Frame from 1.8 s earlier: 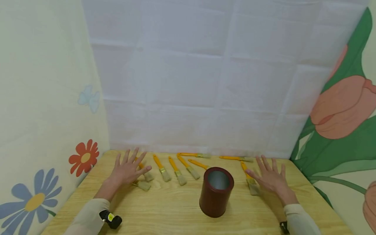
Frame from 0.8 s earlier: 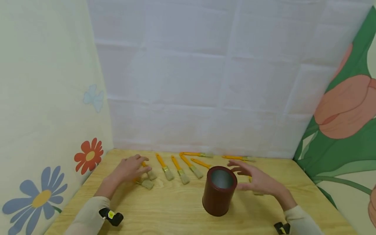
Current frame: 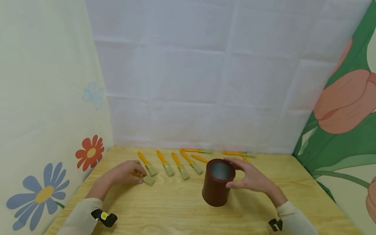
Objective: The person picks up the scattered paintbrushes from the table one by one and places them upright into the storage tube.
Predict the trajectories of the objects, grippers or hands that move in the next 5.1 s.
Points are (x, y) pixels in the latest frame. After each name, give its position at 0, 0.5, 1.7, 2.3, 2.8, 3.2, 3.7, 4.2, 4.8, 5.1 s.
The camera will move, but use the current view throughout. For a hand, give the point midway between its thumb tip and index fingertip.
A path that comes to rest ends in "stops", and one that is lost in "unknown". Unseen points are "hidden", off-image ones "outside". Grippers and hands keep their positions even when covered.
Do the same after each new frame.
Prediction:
orange-handled paintbrush: (140, 176) (142, 176) (157, 158) (176, 159) (198, 153) (207, 152) (207, 162) (207, 162) (209, 162) (219, 168)
left hand: (139, 179) (141, 179) (157, 156) (175, 156) (193, 149) (199, 151) (202, 159) stops

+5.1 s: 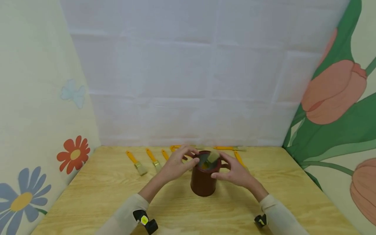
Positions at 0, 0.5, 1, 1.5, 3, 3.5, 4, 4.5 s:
orange-handled paintbrush: (136, 163) (136, 163) (136, 163) (136, 163) (130, 160) (143, 158) (166, 150) (187, 144)
left hand: (192, 156) (168, 150) (143, 152) (134, 165) (131, 162) (145, 153) (162, 144) (179, 139)

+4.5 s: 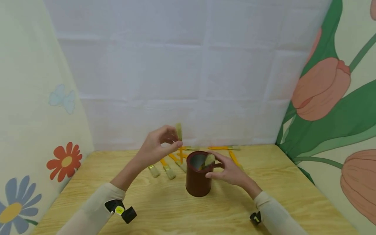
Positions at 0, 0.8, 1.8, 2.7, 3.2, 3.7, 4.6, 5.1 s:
orange-handled paintbrush: (180, 144) (194, 149) (201, 164) (204, 165) stops
left hand: (173, 141) (187, 146) (197, 164) (173, 154) (160, 160) (149, 164) (146, 167) (146, 166)

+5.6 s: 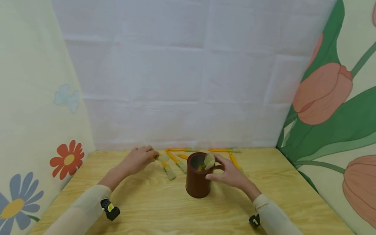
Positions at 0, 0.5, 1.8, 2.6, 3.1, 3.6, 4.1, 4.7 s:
orange-handled paintbrush: (153, 157) (165, 146) (201, 149) (202, 163) stops
left hand: (150, 159) (166, 146) (197, 145) (198, 156) (191, 151) (175, 152) (166, 162) (163, 169)

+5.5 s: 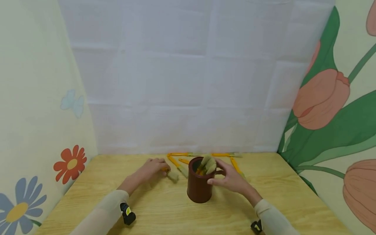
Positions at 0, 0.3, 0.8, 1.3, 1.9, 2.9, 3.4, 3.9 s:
orange-handled paintbrush: (166, 171) (166, 162) (172, 156) (185, 150) (194, 144) (201, 159) (200, 164) (200, 164)
left hand: (163, 172) (163, 164) (170, 154) (181, 146) (188, 141) (195, 156) (194, 157) (186, 154)

